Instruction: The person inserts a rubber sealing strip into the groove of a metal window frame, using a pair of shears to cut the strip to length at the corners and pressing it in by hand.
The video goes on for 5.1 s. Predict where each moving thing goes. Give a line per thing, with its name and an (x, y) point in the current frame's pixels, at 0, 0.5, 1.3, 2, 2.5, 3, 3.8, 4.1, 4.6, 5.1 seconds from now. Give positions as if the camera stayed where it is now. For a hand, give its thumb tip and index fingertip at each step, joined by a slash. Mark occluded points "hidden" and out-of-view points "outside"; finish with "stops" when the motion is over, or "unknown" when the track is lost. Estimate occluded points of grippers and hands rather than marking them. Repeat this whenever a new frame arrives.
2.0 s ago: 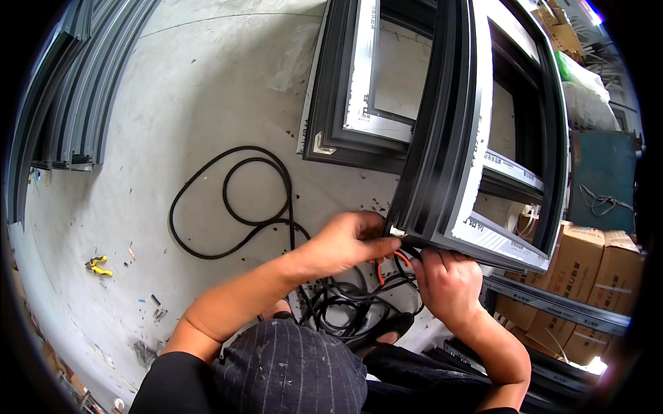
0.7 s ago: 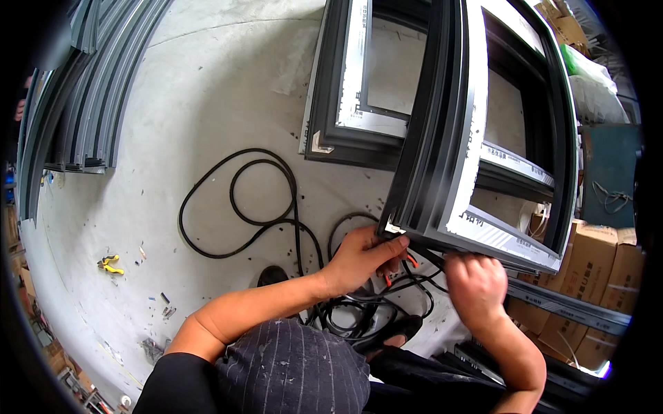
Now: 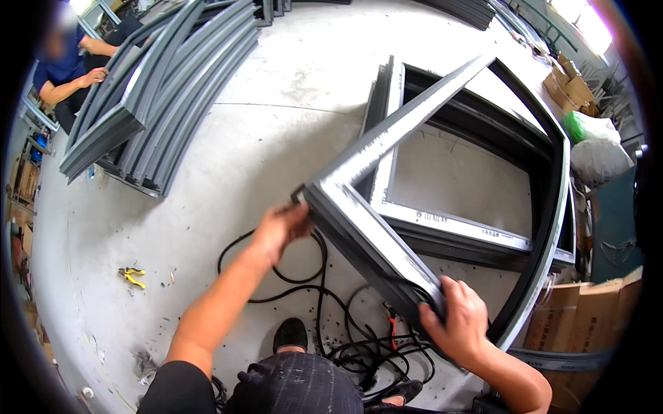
dark metal window frame with white film: (435, 197) (434, 177) (442, 186) (443, 187) (451, 188) (452, 196) (456, 202) (456, 207) (458, 210) (447, 205)
black rubber sealing strip: (347, 331) (320, 318) (344, 332) (355, 345) (366, 357) (357, 358) (360, 360) (362, 360) (365, 358) (371, 359)
left hand: (305, 204)/(312, 207) (296, 116)/(302, 125) (313, 129)/(319, 138) (319, 152)/(321, 159) (324, 171)/(326, 177) (335, 197)/(335, 202) (359, 252)/(360, 259) (366, 277)/(365, 279) (383, 323)/(382, 323) (336, 199)/(338, 209)
right hand: (427, 309)/(446, 284) (402, 349)/(407, 333) (414, 408)/(418, 410) (405, 412)/(409, 408) (419, 406)/(425, 404) (408, 395)/(411, 387) (406, 398)/(410, 389) (405, 397)/(409, 389) (404, 395)/(407, 387) (410, 385)/(412, 378)

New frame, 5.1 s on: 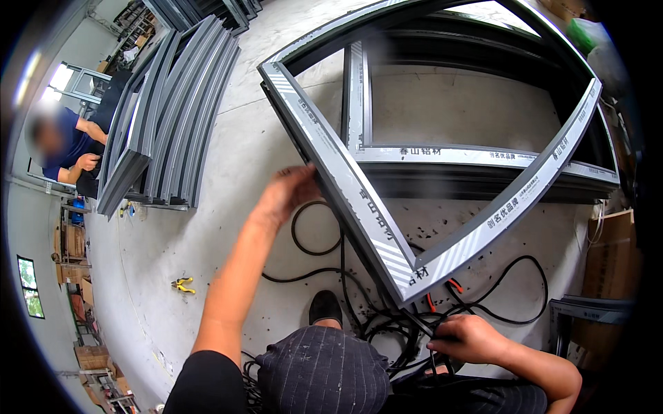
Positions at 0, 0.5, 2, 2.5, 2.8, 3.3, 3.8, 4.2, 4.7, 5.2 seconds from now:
dark metal window frame with white film: (430, 135) (435, 116) (388, 106) stops
black rubber sealing strip: (378, 321) (375, 314) (327, 258) (310, 260) (309, 263) (306, 266) (304, 264) (311, 266) (312, 269) (315, 277)
orange-handled shears: (440, 292) (440, 292) (440, 292) (438, 274) (400, 264) (358, 240) (357, 237) (363, 238) (397, 228) (397, 228)
left hand: (311, 162)/(320, 172) (349, 215)/(356, 225) (299, 229)/(313, 236) (316, 226)/(326, 234) (317, 224)/(325, 233) (316, 227)/(315, 232) (313, 230)/(312, 223) (319, 231)/(315, 226) (311, 232)/(321, 219) (313, 194)/(327, 200)
right hand: (432, 349)/(438, 341) (408, 324)/(414, 317) (436, 279)/(433, 268) (439, 289)/(442, 269) (400, 286)/(394, 268) (359, 259)/(357, 235) (359, 252)/(359, 237) (368, 252)/(363, 229) (363, 280)/(368, 250) (334, 262)/(330, 268)

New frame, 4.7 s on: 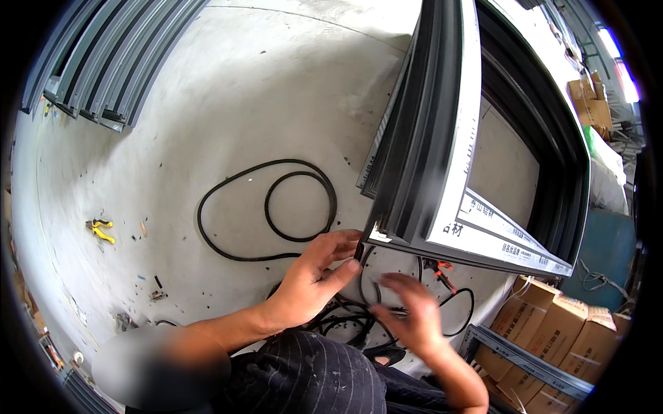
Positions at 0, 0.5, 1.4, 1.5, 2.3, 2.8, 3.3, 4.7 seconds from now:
dark metal window frame with white film: (482, 140) (484, 147) (483, 150) (484, 149) (483, 149) (481, 151) (483, 148) (479, 124)
black rubber sealing strip: (347, 308) (340, 312) (343, 313) (344, 313) (344, 315) (353, 313) (374, 313) (377, 317)
left hand: (353, 261)/(360, 240) (374, 213)/(373, 216) (392, 174)/(383, 195) (393, 178)/(383, 195) (381, 242)/(380, 250) (385, 239)/(388, 252) (389, 247)/(392, 255) (316, 16)/(314, 28)
right hand: (374, 308)/(388, 279) (358, 292)/(344, 291) (414, 277)/(426, 265) (420, 276)/(429, 261) (419, 268)/(420, 253) (419, 264)/(421, 247) (545, 293)/(554, 280) (518, 305)/(528, 289)

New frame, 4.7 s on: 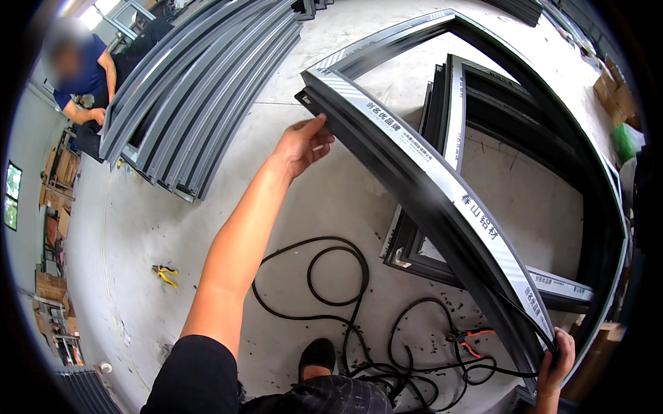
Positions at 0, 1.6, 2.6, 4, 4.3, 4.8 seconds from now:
dark metal window frame with white film: (482, 176) (485, 194) (496, 211) (519, 229) (520, 230) (519, 241)
black rubber sealing strip: (373, 362) (392, 385) (384, 381) (399, 389) (399, 389) (405, 393)
left hand: (323, 116)/(326, 124) (315, 111)/(325, 120) (340, 127)/(343, 134) (393, 184)/(386, 185) (384, 174)/(377, 179) (413, 206)/(404, 200)
right hand: (549, 354)/(561, 334) outside (539, 372)/(536, 375) (528, 368)/(536, 370) (530, 369)/(536, 370) (531, 377)/(539, 376)

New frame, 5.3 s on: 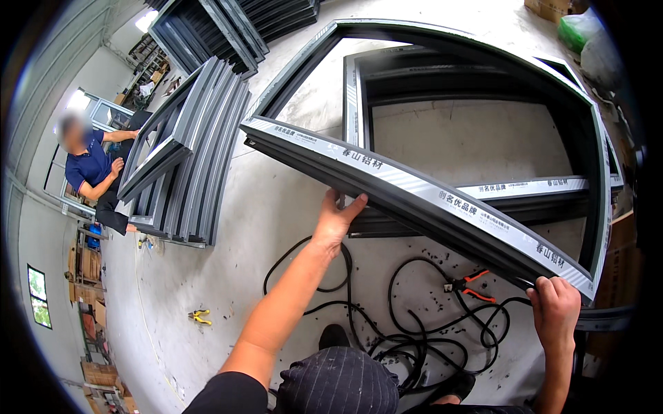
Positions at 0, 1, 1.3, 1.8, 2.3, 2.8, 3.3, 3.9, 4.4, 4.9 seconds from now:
dark metal window frame with white film: (435, 160) (444, 162) (446, 166) (455, 179) (466, 174) (471, 171) (478, 171) (481, 170) (478, 170) (481, 143)
black rubber sealing strip: (388, 336) (393, 343) (407, 347) (429, 346) (435, 342) (451, 344) (461, 347) (449, 346) (445, 347) (441, 365)
left hand: (363, 196)/(347, 187) (379, 200)/(390, 214) (378, 201)/(383, 213) (390, 209)/(394, 217) (427, 227)/(434, 236) (484, 256)/(488, 265) (502, 263)/(502, 272) (547, 286)/(546, 290) (430, 230)/(432, 233) (498, 190)/(486, 169)
right hand: (533, 292)/(542, 287) (586, 323)/(592, 321) (581, 329)/(584, 328) (576, 323)/(584, 312) (569, 310)/(565, 309) (572, 314)/(563, 329) (581, 311)/(571, 334) (579, 300)/(571, 322) (580, 297)/(577, 308) (571, 268)/(577, 265)

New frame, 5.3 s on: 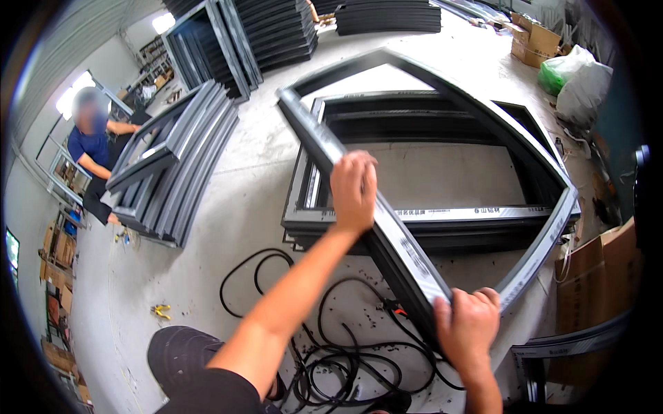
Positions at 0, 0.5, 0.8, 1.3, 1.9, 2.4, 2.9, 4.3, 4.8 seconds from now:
dark metal window frame with white film: (425, 186) (409, 184) (386, 217) stops
black rubber sealing strip: (342, 354) (301, 350) (294, 352) (297, 343) (294, 352) (294, 323) (290, 322) (291, 315) (292, 315)
orange-handled shears: (395, 307) (402, 305) (406, 303) (414, 300) (379, 327) (336, 356) (379, 362) (301, 328) (299, 329)
left hand: (372, 170)/(372, 167) (294, 268)/(298, 271) (280, 315)/(296, 335) (278, 322)/(288, 335) (281, 315)/(287, 331) (281, 317)/(286, 332) (284, 317)/(288, 333) (282, 322)/(284, 333) (281, 323)/(282, 330)
right hand: (441, 300)/(457, 304) (317, 281)/(338, 273) (353, 345)/(340, 335) (413, 323)/(411, 304) (421, 340)/(428, 331) (356, 385)/(357, 364) (397, 390)/(400, 370) (318, 359)/(322, 339) (318, 359)/(322, 331)

